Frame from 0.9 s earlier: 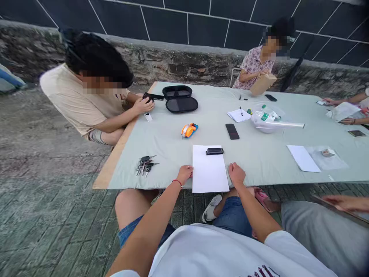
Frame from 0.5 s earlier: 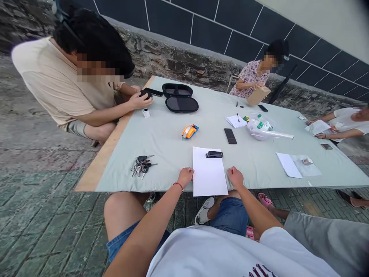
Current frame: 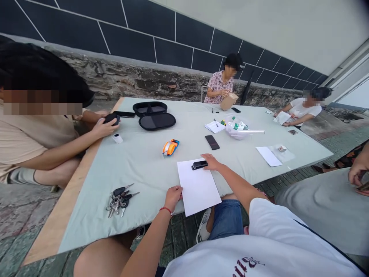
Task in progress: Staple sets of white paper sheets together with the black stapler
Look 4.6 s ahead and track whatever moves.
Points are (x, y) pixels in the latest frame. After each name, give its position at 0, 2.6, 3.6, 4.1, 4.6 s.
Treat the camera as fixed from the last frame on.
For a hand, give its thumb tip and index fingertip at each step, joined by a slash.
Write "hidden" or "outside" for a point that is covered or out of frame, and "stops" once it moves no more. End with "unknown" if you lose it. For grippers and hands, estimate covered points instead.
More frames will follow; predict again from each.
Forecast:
black stapler: (199, 165) (221, 166) stops
left hand: (185, 188)/(184, 190) (184, 189)/(181, 191) (188, 190)/(185, 191) (188, 195)/(186, 193) (189, 195)/(187, 192)
right hand: (204, 169)/(200, 156) (213, 179)/(214, 179) (215, 175)/(216, 173) unknown

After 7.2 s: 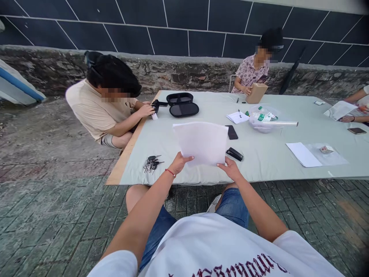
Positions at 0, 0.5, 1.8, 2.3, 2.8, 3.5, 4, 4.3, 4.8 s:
stack of white paper sheets: (202, 143) (202, 159) (203, 168) (202, 168) (203, 171) (202, 172) (203, 171) (204, 173) (201, 174)
left hand: (195, 158)/(194, 152) (191, 162)/(192, 154) (194, 169)/(192, 168) unknown
right hand: (218, 165)/(217, 160) (212, 164)/(211, 155) (213, 168)/(212, 169) (215, 168)/(212, 168) (217, 161)/(214, 162) (216, 160)/(214, 163) (221, 159)/(219, 162) unknown

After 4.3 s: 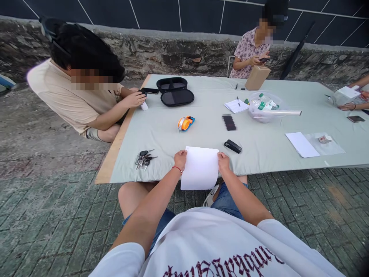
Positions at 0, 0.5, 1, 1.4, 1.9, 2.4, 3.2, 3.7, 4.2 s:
black stapler: (233, 146) (232, 146) (209, 143) (198, 141) (200, 142) (199, 142) (198, 145) (199, 143) (209, 134)
left hand: (187, 151)/(188, 151) (190, 148)/(191, 148) (192, 148)/(193, 149) (194, 151)/(194, 152) (194, 150)/(193, 150) (195, 150)/(192, 148) (195, 151)/(192, 149) (194, 151)/(193, 149) (189, 147)/(188, 148)

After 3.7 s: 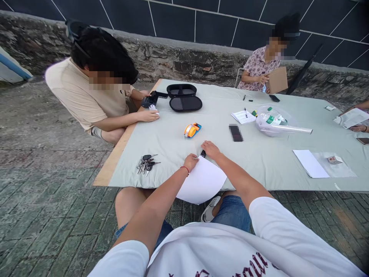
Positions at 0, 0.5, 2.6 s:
stack of white paper sheets: (201, 180) (204, 175) (207, 198)
black stapler: (204, 152) (214, 144) (214, 144)
left hand: (199, 160)/(197, 158) (194, 156)/(192, 156) (198, 197)/(198, 194)
right hand: (206, 148)/(201, 148) (228, 154)/(225, 157) (225, 208)/(226, 210)

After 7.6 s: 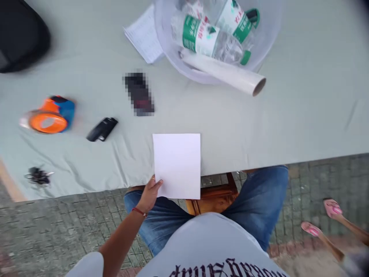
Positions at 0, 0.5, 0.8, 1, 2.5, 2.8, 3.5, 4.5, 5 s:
stack of white paper sheets: (178, 165) (177, 163) (176, 162) hidden (198, 161) (187, 165) (187, 155) (192, 157) (192, 159)

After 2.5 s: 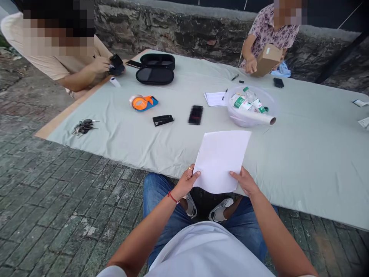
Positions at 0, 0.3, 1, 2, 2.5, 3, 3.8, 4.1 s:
stack of white paper sheets: (221, 161) (221, 149) (221, 146) (212, 163) (212, 163) (211, 169) (212, 172) (212, 174)
left hand: (201, 171)/(202, 169) (202, 154)/(199, 141) (204, 147)/(203, 141) (198, 152)/(198, 154) (200, 155)/(200, 157) (199, 153)/(198, 158) (200, 151)/(199, 152) (198, 149)/(198, 152)
right hand: (231, 171)/(230, 164) (231, 157)/(230, 151) (227, 153)/(227, 144) (221, 163)/(221, 164) (229, 160)/(226, 161) (231, 159)/(228, 161) (230, 154)/(228, 156) (230, 151)/(228, 154)

